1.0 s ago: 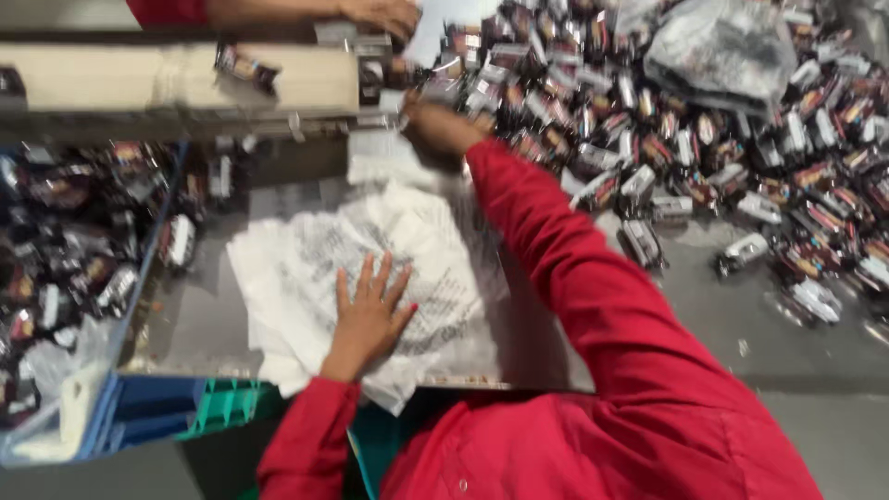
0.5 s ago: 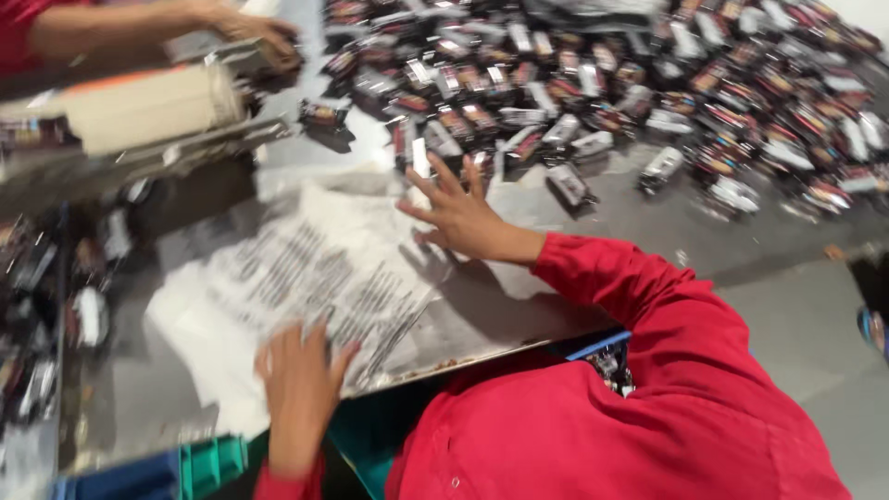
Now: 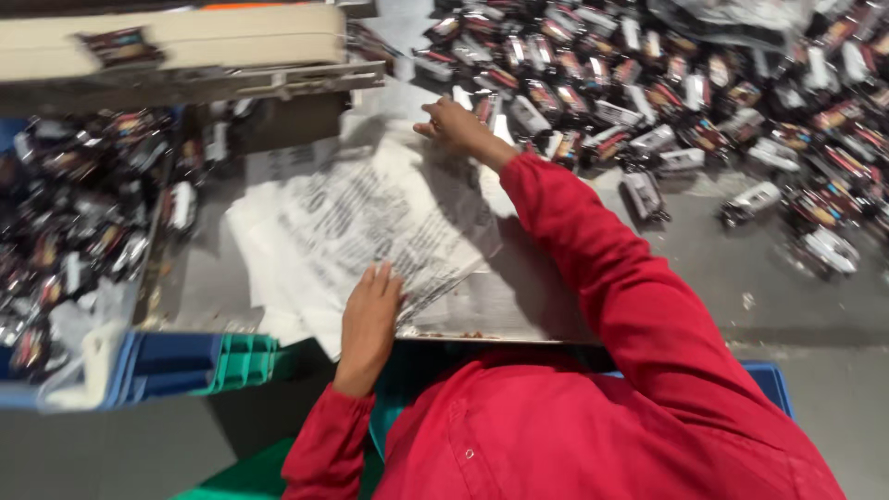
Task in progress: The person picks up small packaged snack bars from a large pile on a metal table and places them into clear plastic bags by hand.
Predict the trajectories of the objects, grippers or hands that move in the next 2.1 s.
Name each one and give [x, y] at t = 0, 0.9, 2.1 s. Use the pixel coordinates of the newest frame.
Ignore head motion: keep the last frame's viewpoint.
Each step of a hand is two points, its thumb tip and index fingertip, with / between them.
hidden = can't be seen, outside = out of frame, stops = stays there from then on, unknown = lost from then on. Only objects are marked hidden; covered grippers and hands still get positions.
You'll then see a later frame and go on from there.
clear plastic bag with black print: [382, 233] [372, 231] [386, 215]
left hand: [393, 297]/[397, 281] [406, 313]/[415, 295] [401, 296]/[404, 283]
right hand: [420, 130]/[419, 106] [398, 217]/[385, 184] [508, 152]/[516, 95]

